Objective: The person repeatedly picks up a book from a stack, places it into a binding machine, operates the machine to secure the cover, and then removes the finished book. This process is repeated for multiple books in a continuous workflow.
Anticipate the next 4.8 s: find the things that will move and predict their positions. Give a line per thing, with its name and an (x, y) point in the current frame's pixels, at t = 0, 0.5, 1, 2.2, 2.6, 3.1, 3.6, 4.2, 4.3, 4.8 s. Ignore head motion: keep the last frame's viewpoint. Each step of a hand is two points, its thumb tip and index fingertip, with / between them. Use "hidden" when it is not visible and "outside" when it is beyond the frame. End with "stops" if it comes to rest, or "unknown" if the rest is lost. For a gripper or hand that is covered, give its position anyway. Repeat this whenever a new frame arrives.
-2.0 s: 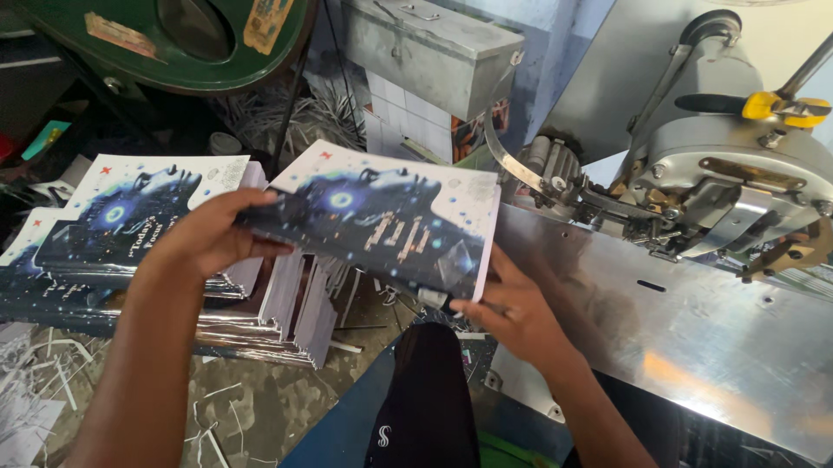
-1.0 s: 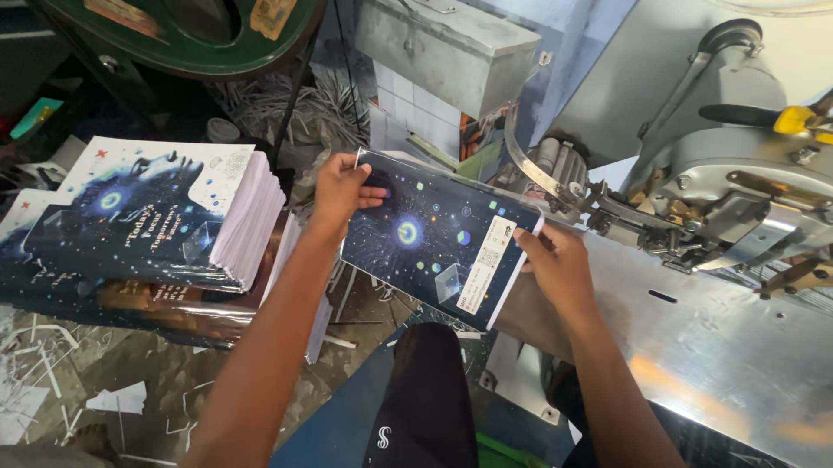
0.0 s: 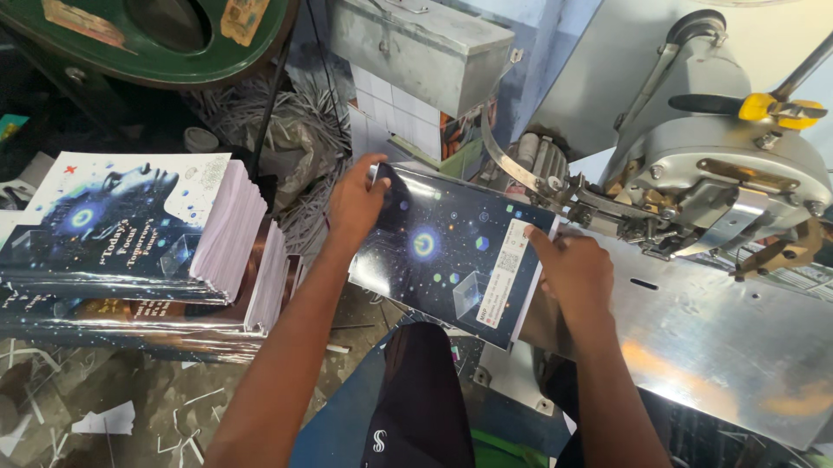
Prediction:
book with blue face cover: (452, 252) (466, 260) (503, 275) (567, 295) (567, 295) (565, 297) (576, 302) (617, 316) (620, 319) (624, 320)
left hand: (386, 183)/(380, 156) (404, 188)/(398, 167) (438, 200)/(432, 178) (498, 218)/(492, 195) (498, 220)/(493, 199) (496, 223)/(492, 200) (510, 229)/(505, 199) (548, 242)/(543, 214) (550, 243)/(546, 215) (552, 249)/(546, 215)
right hand: (528, 231)/(544, 265) (547, 241)/(565, 280) (590, 254)/(609, 286) (666, 283)/(718, 262) (664, 287)/(684, 255) (662, 290)/(683, 258) (680, 298)/(694, 275) (726, 312)/(751, 287) stops

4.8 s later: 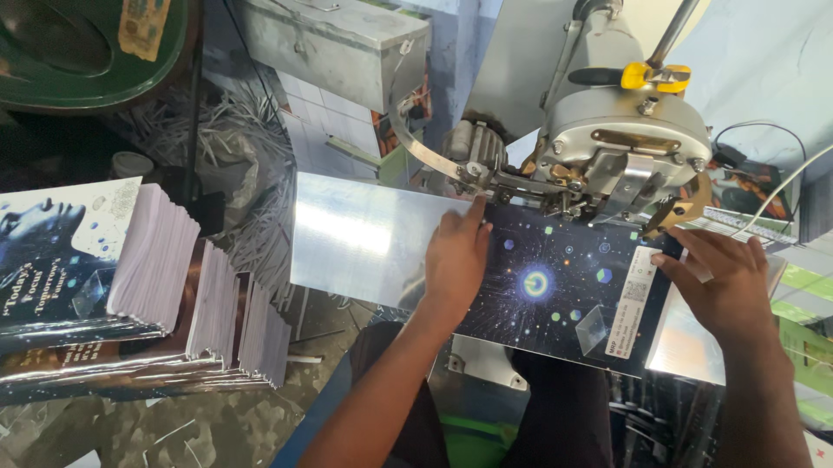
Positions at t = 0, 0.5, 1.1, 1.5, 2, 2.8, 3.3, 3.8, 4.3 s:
book with blue face cover: (564, 286) (589, 292) (620, 302) (635, 308) (639, 307) (698, 322) (800, 338) outside (814, 358)
left hand: (488, 228)/(479, 195) (507, 250)/(515, 226) (538, 259)/(546, 235) (549, 261)/(558, 238) (553, 260)/(560, 239) (649, 336)/(628, 319) (811, 324)/(802, 353) outside (728, 315)/(735, 334)
right hand: (659, 264)/(675, 240) (663, 265)/(682, 228) (599, 270)/(619, 227) (610, 276)/(634, 232) (616, 276)/(636, 231) (730, 304)/(750, 231) outside outside outside/(830, 422)

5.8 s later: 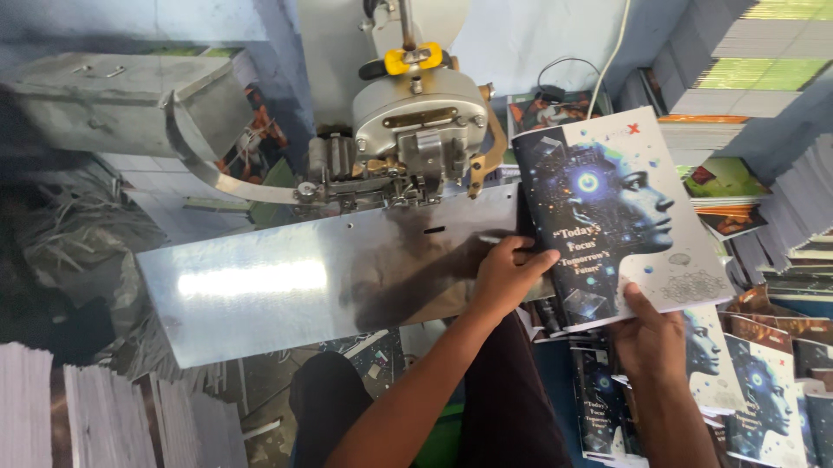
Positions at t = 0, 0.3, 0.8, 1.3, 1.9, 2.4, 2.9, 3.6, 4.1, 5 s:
book with blue face cover: (617, 218) (726, 236) (761, 337) (720, 339) (727, 335) (667, 346) (667, 346) (667, 346) (667, 346) hidden
left hand: (553, 255)/(531, 244) (547, 258)/(534, 247) (549, 255)/(536, 247) (547, 259)/(532, 248) (544, 262)/(530, 250) (545, 265)/(530, 249) (506, 275)/(491, 250) (298, 273)/(278, 252) (244, 290)/(235, 250) (71, 379)/(37, 356)
right hand: (632, 290)/(638, 270) (709, 313)/(721, 292) (746, 372)/(762, 364) (704, 360)/(706, 359) (719, 378)/(734, 383) (744, 359)/(772, 355) (642, 270)/(655, 247) (447, 267)/(433, 245) (307, 264)/(278, 239) (268, 258)/(260, 222)

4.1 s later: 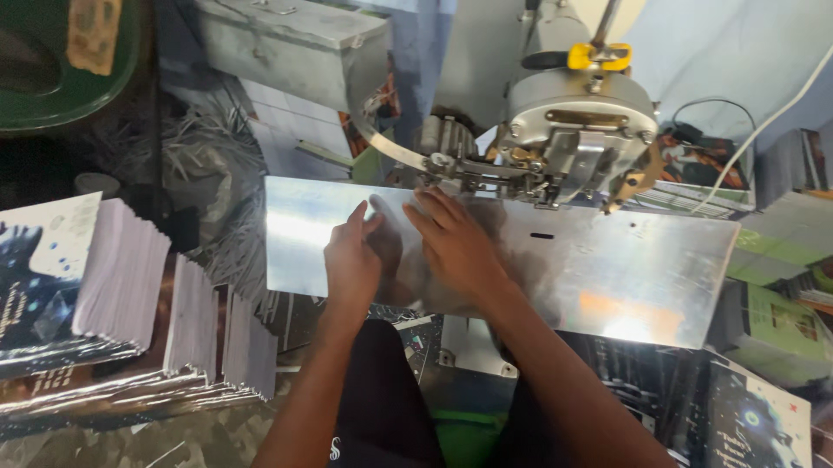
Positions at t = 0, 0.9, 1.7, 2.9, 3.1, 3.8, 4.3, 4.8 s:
book with blue face cover: (39, 279) (39, 279) outside outside outside (98, 286) (227, 274) (252, 270)
left hand: (357, 242)/(363, 202) (208, 271)/(190, 242) (68, 337)/(49, 294) (163, 319)/(146, 293) (181, 327)/(166, 297) (142, 302)/(120, 280) (176, 219)/(167, 190) (200, 220)/(188, 193)
right hand: (426, 236)/(409, 204) (386, 218)/(390, 183) (382, 218)/(389, 184) (212, 262)/(217, 275) (191, 271)/(189, 284) (281, 289)/(275, 262) (367, 283)/(356, 258) (389, 281)/(380, 258)

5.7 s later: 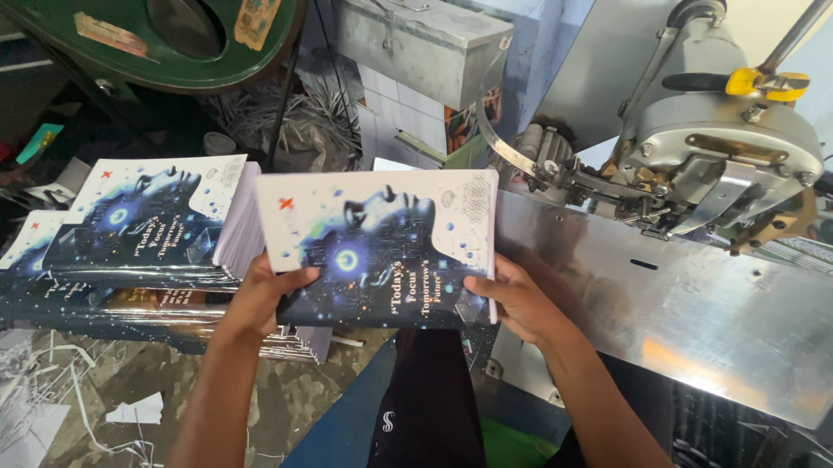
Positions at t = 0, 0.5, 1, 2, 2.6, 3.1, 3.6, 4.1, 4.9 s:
book with blue face cover: (380, 250) (346, 230) (355, 205) (441, 229) (450, 236) (449, 235) (449, 236) (467, 242) (538, 266)
left hand: (315, 273)/(317, 250) (274, 262)/(277, 241) (236, 176)/(268, 192) (371, 169)/(371, 163) (383, 175)/(372, 175) (384, 176)/(371, 147) (386, 167)/(384, 148) (406, 172)/(402, 152) (469, 187)/(465, 170)
right hand: (470, 281)/(461, 251) (460, 305)/(446, 277) (451, 287)/(440, 268) (516, 215)/(512, 212) (519, 220)/(526, 239) (519, 220)/(525, 237) (519, 219)/(529, 243) (544, 228)/(561, 255) (628, 247)/(646, 274)

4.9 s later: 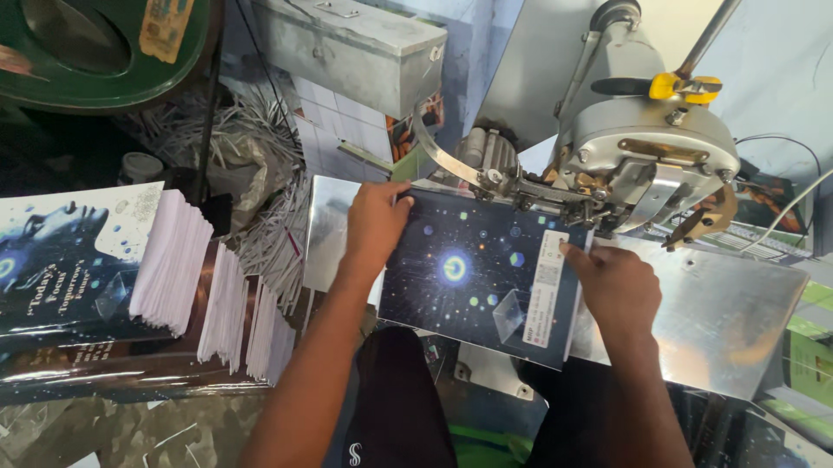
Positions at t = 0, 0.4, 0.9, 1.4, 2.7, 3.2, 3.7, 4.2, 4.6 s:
book with blue face cover: (483, 274) (510, 284) (517, 281) (523, 282) (546, 291) (572, 296) (582, 298) (589, 303) (615, 310)
left hand: (411, 200)/(405, 183) (440, 208)/(436, 190) (447, 210)/(443, 190) (452, 210)/(447, 193) (467, 233)/(473, 217) (495, 236)/(500, 223) (504, 235)/(509, 226) (511, 238)/(514, 231) (533, 251)/(538, 235)
right hand: (564, 250)/(583, 274) (597, 261)/(614, 279) (607, 264)/(654, 245) (611, 270)/(628, 234) (635, 280)/(654, 248) (661, 286)/(685, 249) (673, 287)/(694, 251) (676, 291)/(700, 252) (618, 276)/(635, 243)

